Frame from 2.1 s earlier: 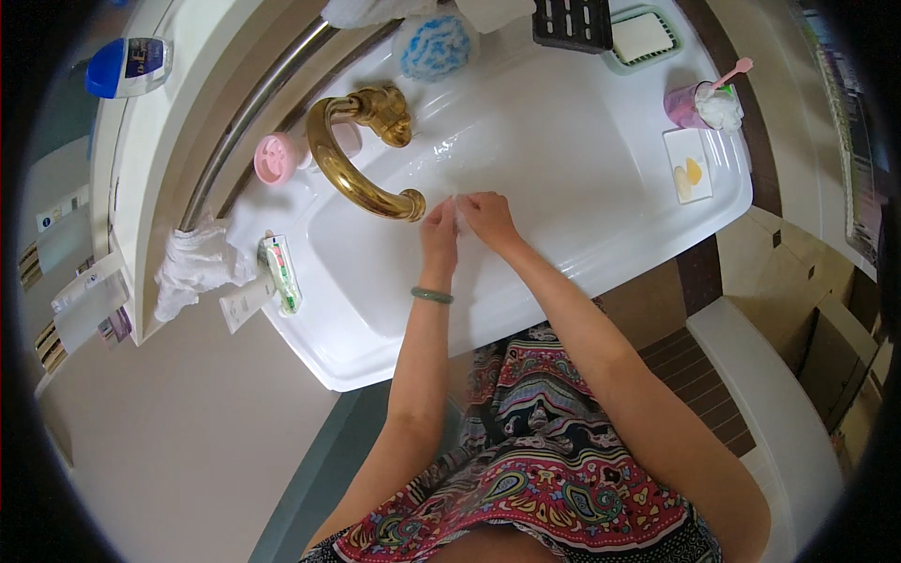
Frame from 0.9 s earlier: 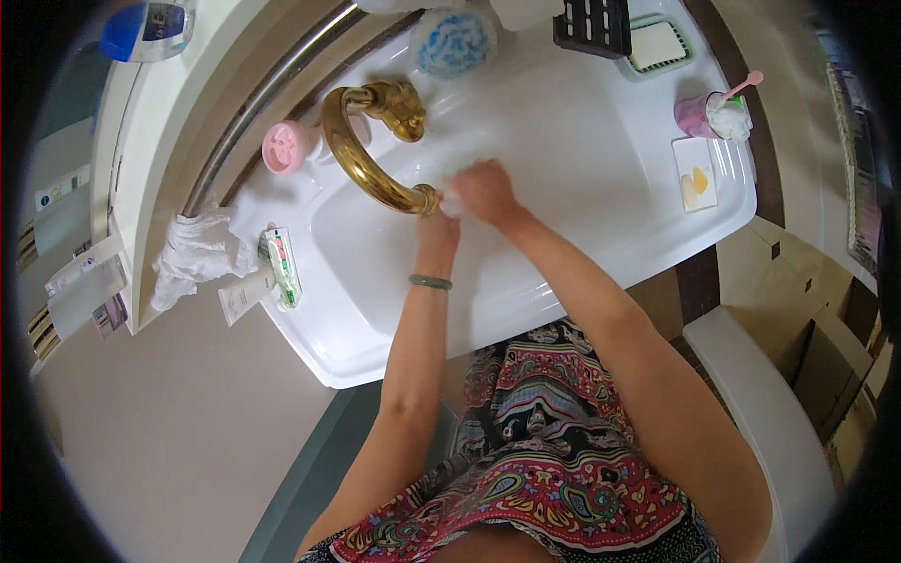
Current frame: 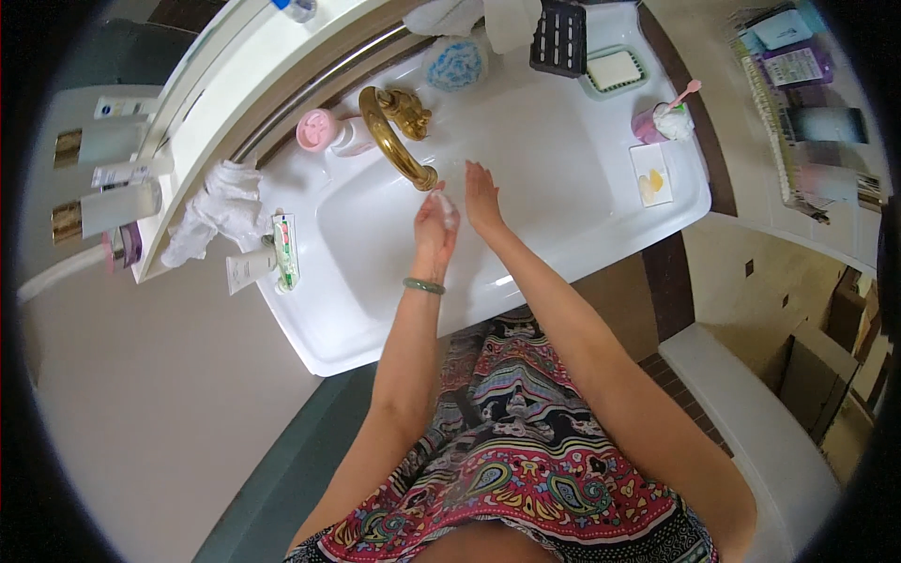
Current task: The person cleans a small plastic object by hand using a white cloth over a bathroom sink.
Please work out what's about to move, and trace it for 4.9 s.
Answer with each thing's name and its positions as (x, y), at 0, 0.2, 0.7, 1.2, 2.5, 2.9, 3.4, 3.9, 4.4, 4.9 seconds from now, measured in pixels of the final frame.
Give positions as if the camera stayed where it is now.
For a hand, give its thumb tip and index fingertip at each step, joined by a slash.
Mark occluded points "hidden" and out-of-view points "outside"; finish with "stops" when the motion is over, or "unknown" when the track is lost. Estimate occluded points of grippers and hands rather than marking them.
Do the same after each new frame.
small white cloth: (445, 205) (423, 206) (491, 209) (568, 64) (523, 61) hidden hidden hidden (517, 60) (541, 71)
left hand: (438, 195)/(445, 183) (419, 198)/(429, 201) (474, 204)/(491, 206) (506, 91)/(521, 99) (511, 58)/(543, 58) (513, 58)/(542, 55) (511, 59)/(540, 50) (519, 57)/(548, 48) (504, 68)/(536, 58) (507, 59)/(537, 52)
right hand: (461, 179)/(472, 165) (482, 193)/(478, 191) (496, 214)/(493, 193) (572, 82)/(576, 63) (537, 55)/(541, 60) (534, 32)/(535, 33) (550, 34)/(549, 27) (532, 20)/(530, 21) (529, 66)/(522, 52) (557, 79)/(554, 76)

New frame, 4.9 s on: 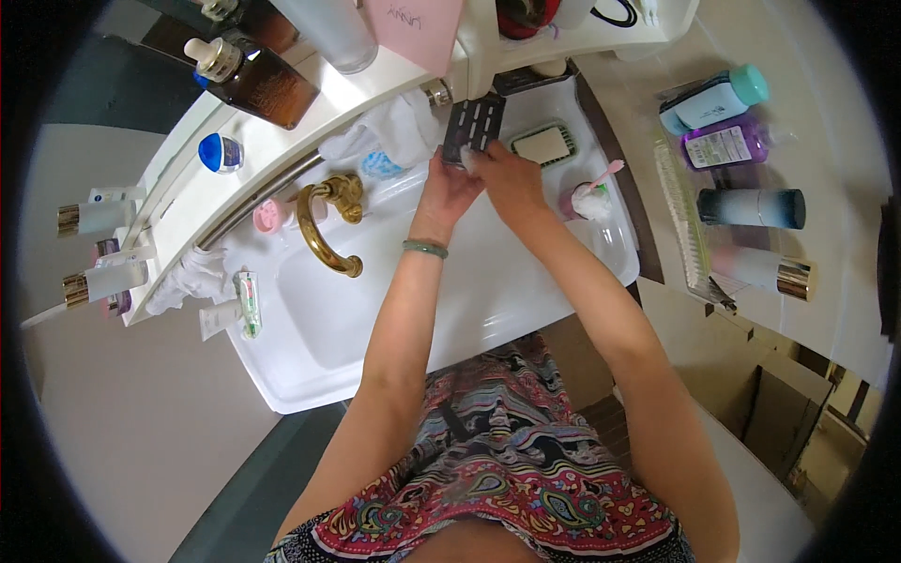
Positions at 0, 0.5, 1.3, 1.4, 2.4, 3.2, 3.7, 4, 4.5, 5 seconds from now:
small white cloth: (469, 159) (460, 231) (465, 220) (480, 217) hidden (469, 130) (483, 121) (477, 123) (476, 121) (470, 125)
black slotted plastic soap tray: (473, 129) (477, 130) (477, 130) (477, 130) (473, 126) (456, 124) stops
left hand: (440, 145)/(471, 135) (444, 223)/(461, 217) (435, 203)/(435, 200) (434, 199)/(431, 194) (443, 148)/(446, 134) (426, 133)/(419, 124) (421, 131)/(414, 122) (428, 132)/(424, 122) stops
right hand: (483, 168)/(482, 164) (473, 229)/(473, 230) (487, 215)/(482, 223) (497, 209)/(492, 215) (488, 144)/(489, 161) (493, 114)/(496, 129) (501, 120)/(500, 114) (490, 105)/(489, 112) (489, 98)/(489, 110) (489, 98)/(491, 102)

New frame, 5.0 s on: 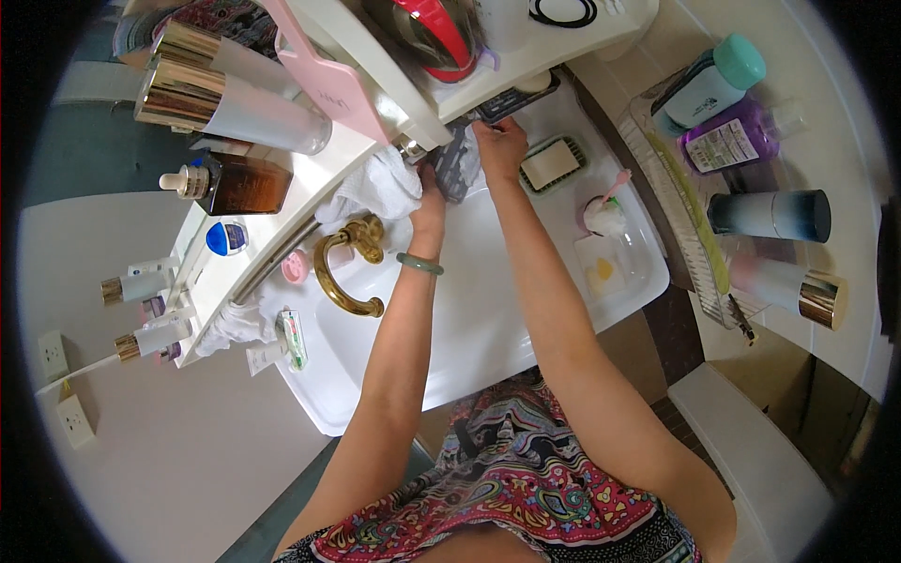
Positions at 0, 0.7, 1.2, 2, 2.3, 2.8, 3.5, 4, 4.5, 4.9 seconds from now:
small white cloth: (469, 153) (487, 170) (485, 157) (521, 199) (438, 246) (461, 152) (473, 134) (466, 130) (455, 177) (469, 237)
black slotted plastic soap tray: (455, 163) (455, 159) (464, 157) (457, 158) (457, 158) (467, 149) (472, 160) stops
left hand: (427, 168)/(427, 163) (429, 165)/(425, 158) (436, 166)/(437, 156) (422, 192)/(429, 189) (415, 230)/(428, 233) (453, 151)/(453, 155) (465, 118)/(451, 116) (448, 127)/(436, 113) (441, 173)/(435, 168) (464, 241)/(461, 245)
right hand: (483, 122)/(486, 126) (510, 155)/(504, 146) (495, 143)/(474, 139) (495, 197)/(490, 211) (483, 224)/(475, 216) (478, 159)/(487, 151) (481, 160)/(488, 152) (483, 159)/(488, 153) (490, 145)/(493, 146) (520, 186)/(522, 193)

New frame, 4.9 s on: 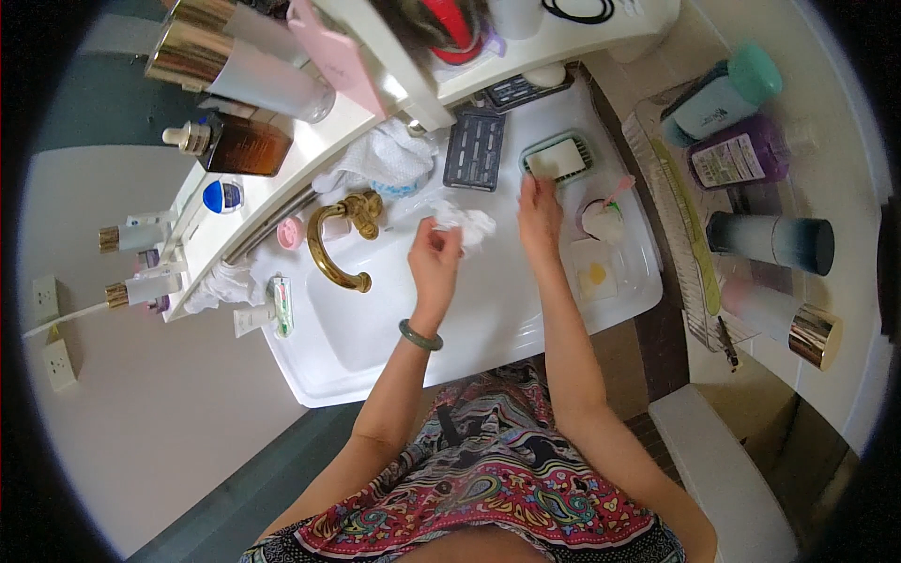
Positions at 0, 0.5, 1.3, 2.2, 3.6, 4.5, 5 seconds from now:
small white cloth: (463, 224) (544, 195) hidden (527, 167) (417, 171) (460, 190) (472, 196)
black slotted plastic soap tray: (474, 149) (492, 153) (515, 161) (483, 157) (461, 128) (473, 141) (505, 152)
left hand: (458, 227)/(454, 230) (447, 158)/(471, 159) (497, 154)/(506, 156) (467, 163)/(482, 152) (440, 182)/(425, 166) (488, 209)/(458, 194) (471, 207)/(480, 191)
right hand: (521, 179)/(523, 187) (553, 197)/(566, 203) (530, 123)/(545, 132) (528, 166)/(532, 163) (479, 140)/(470, 138) (499, 143)/(491, 151) (523, 135)/(521, 137)

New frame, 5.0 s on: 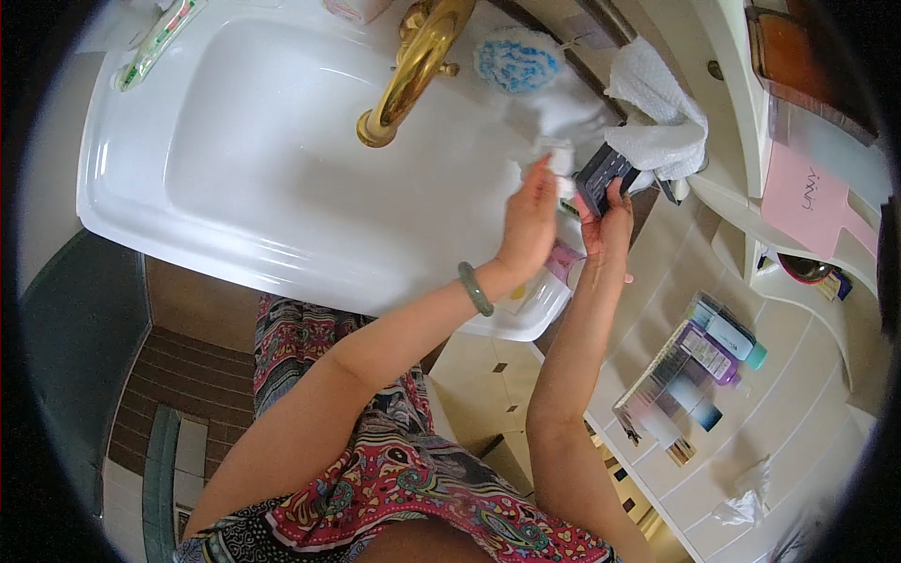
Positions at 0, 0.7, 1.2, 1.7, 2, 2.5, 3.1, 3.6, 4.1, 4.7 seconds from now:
small white cloth: (555, 169) (534, 208) (517, 238) (599, 142) (602, 137) (631, 159) (595, 166) (633, 137) (634, 136) (609, 164)
black slotted plastic soap tray: (607, 176) (614, 173) (614, 171) (622, 155) (625, 157) (632, 170) (630, 165) stops
left hand: (553, 182)/(558, 170) (598, 160)/(599, 150) (524, 182)/(537, 206) (582, 135)/(582, 131) (580, 140)/(583, 143) (589, 144)/(588, 149) (585, 134)/(587, 141) (573, 126)/(569, 139) (581, 125)/(576, 138) (581, 116)/(567, 136)
right hand: (619, 179)/(609, 170) (599, 165)/(589, 161) (513, 252)/(550, 223) (577, 169)/(580, 156) (570, 164)/(578, 147) (601, 157)/(603, 153) (569, 165)/(590, 164) (588, 148)/(601, 136) (590, 133)/(618, 132) (587, 170)/(588, 166)

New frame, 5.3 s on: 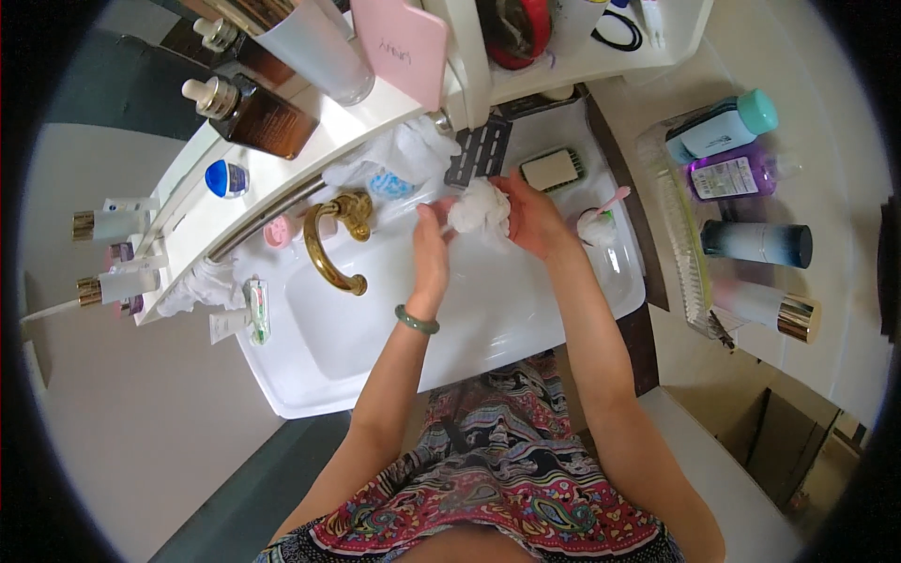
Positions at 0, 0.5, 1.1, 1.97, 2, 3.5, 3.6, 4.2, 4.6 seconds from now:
small white cloth: (479, 210) (470, 225) (448, 173) (460, 152) (465, 145) (481, 122) (473, 134) (470, 156) (486, 132)
left hand: (426, 203)/(451, 198) (445, 229)/(459, 224) (434, 172)/(458, 174) (433, 170)/(456, 173) (434, 170)/(456, 173) (431, 173)/(453, 176) (428, 175)/(448, 176) (440, 174)/(455, 177) (445, 173)/(466, 173)
right hand: (504, 178)/(484, 179) (485, 236)/(485, 214) (460, 177)/(457, 171) (460, 174)/(460, 164) (463, 168)/(466, 157) (468, 158)/(468, 149) (457, 183)/(460, 172) (436, 199)/(459, 165) (453, 174)/(468, 149)

